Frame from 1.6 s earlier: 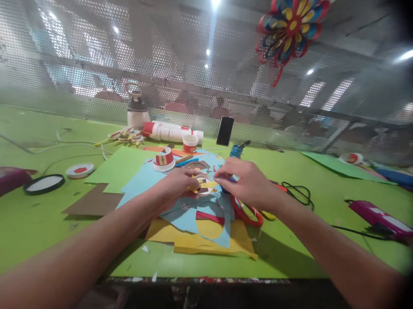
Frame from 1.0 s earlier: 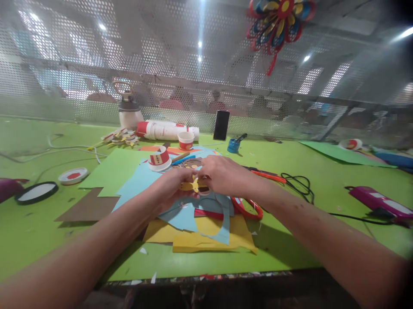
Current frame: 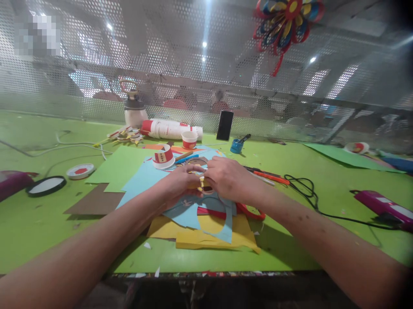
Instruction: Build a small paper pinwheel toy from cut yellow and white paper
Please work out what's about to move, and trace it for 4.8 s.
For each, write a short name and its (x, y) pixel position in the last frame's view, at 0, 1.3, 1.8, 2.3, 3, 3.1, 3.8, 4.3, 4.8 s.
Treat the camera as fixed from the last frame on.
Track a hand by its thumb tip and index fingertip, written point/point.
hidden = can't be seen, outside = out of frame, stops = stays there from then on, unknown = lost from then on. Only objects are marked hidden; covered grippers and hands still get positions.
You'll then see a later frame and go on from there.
left hand: (209, 182)/(208, 172) (211, 185)/(208, 181) (210, 186)/(211, 181) (212, 185)/(212, 183) (210, 185)/(212, 182) (212, 184)/(213, 182) (207, 182)/(210, 178) (208, 182)/(209, 179) (206, 181)/(208, 173)
right hand: (205, 178)/(209, 182) (208, 182)/(211, 186) (210, 179)/(212, 185) (208, 183)/(210, 189) (211, 187)/(211, 191) (213, 187)/(212, 191) (212, 175)/(211, 176) (215, 172)/(212, 175) (216, 171)/(214, 176)

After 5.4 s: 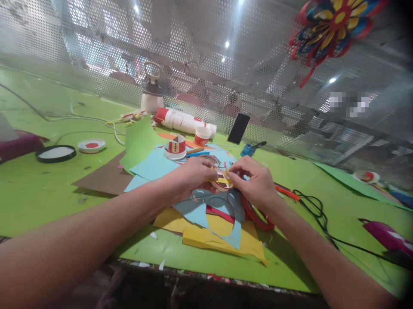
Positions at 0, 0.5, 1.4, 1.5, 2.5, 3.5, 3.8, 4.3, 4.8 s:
left hand: (222, 178)/(225, 172) (224, 178)/(226, 174) (223, 181)/(227, 177) (223, 181)/(227, 178) stops

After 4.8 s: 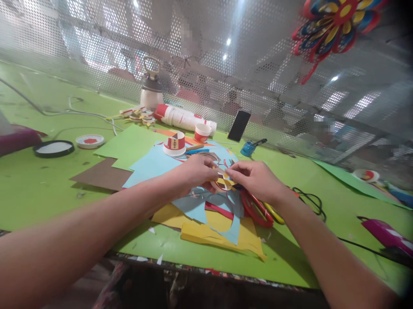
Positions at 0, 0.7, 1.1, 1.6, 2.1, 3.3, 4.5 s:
yellow and white paper toy: (223, 181) (223, 180) (224, 178) (231, 173) (235, 170) (231, 171) (219, 159)
left hand: (224, 179)/(226, 177) (222, 177)/(225, 174) (224, 176)/(228, 170) (233, 171)/(236, 165) (236, 169)/(241, 162) (232, 170)/(237, 161) (215, 158)/(217, 153)
right hand: (227, 171)/(227, 179) (231, 169)/(229, 174) (228, 170)/(231, 179) (239, 164)/(238, 170) (245, 159)/(244, 166) (247, 147)/(241, 164) (259, 170)/(254, 154)

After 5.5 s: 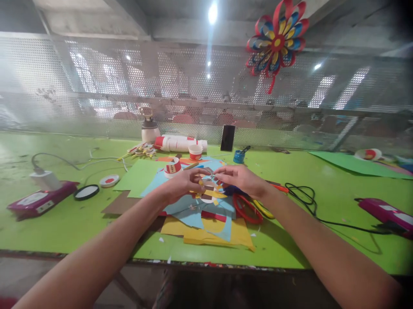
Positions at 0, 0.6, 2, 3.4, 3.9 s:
yellow and white paper toy: (208, 185) (208, 190) (199, 174) (210, 196) (198, 180)
left hand: (206, 192)/(212, 174) (206, 173)/(214, 167) (205, 173)/(207, 175) (211, 199)/(212, 201) (200, 184)/(201, 184)
right hand: (216, 178)/(213, 178) (217, 185)/(214, 180) (222, 171)/(216, 165) (260, 149)/(259, 149) (241, 156)/(241, 155)

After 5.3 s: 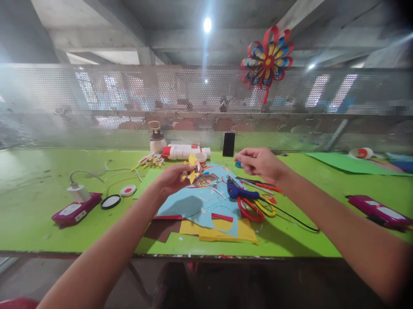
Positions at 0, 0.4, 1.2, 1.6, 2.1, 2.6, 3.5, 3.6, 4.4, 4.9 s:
yellow and white paper toy: (193, 169) (197, 173) (207, 180) (210, 180) (208, 181) (181, 162) (113, 184) (127, 184) (167, 193) (120, 230)
left hand: (196, 170)/(198, 168) (201, 173)/(202, 174) (212, 179)/(213, 182) (202, 177)/(202, 181) (203, 181)/(203, 183) (173, 161)/(173, 161) (101, 191)/(102, 187) (116, 190)/(117, 188) (159, 195)/(161, 197) (106, 234)/(116, 232)
right hand: (235, 158)/(236, 162) (258, 171)/(264, 170) (211, 176)/(215, 182) (215, 176)/(218, 182) (216, 174)/(217, 182) (213, 180)/(217, 185) (175, 181)/(176, 185) (180, 179)/(181, 184) (192, 175)/(192, 179) (121, 192)/(121, 187)

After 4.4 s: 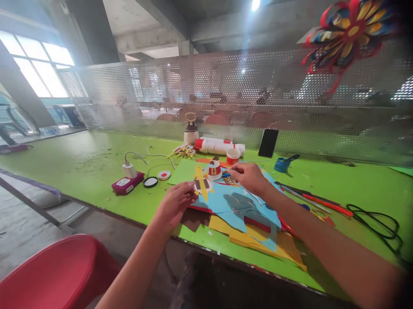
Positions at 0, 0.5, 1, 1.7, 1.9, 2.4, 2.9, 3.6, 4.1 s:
yellow and white paper toy: (202, 185) (159, 208) (180, 195) (258, 173) (255, 176) (253, 176) (253, 178) stops
shallow white paper cup bottom with red spot: (164, 175) (162, 174) (200, 160) (275, 167) (269, 170) (264, 171) (265, 172) (276, 164) (273, 165)
left hand: (195, 185)/(195, 186) (149, 210)/(156, 209) (172, 194)/(176, 195) (255, 173)/(255, 178) (253, 177)/(252, 181) (251, 175)/(249, 182) (253, 177)/(251, 182) stops
right hand: (227, 170)/(227, 175) (159, 174)/(159, 170) (203, 154)/(195, 151) (269, 177)/(270, 157) (263, 180)/(264, 162) (268, 187)/(264, 164) (269, 186)/(263, 166) (284, 165)/(273, 156) (272, 176)/(269, 159)

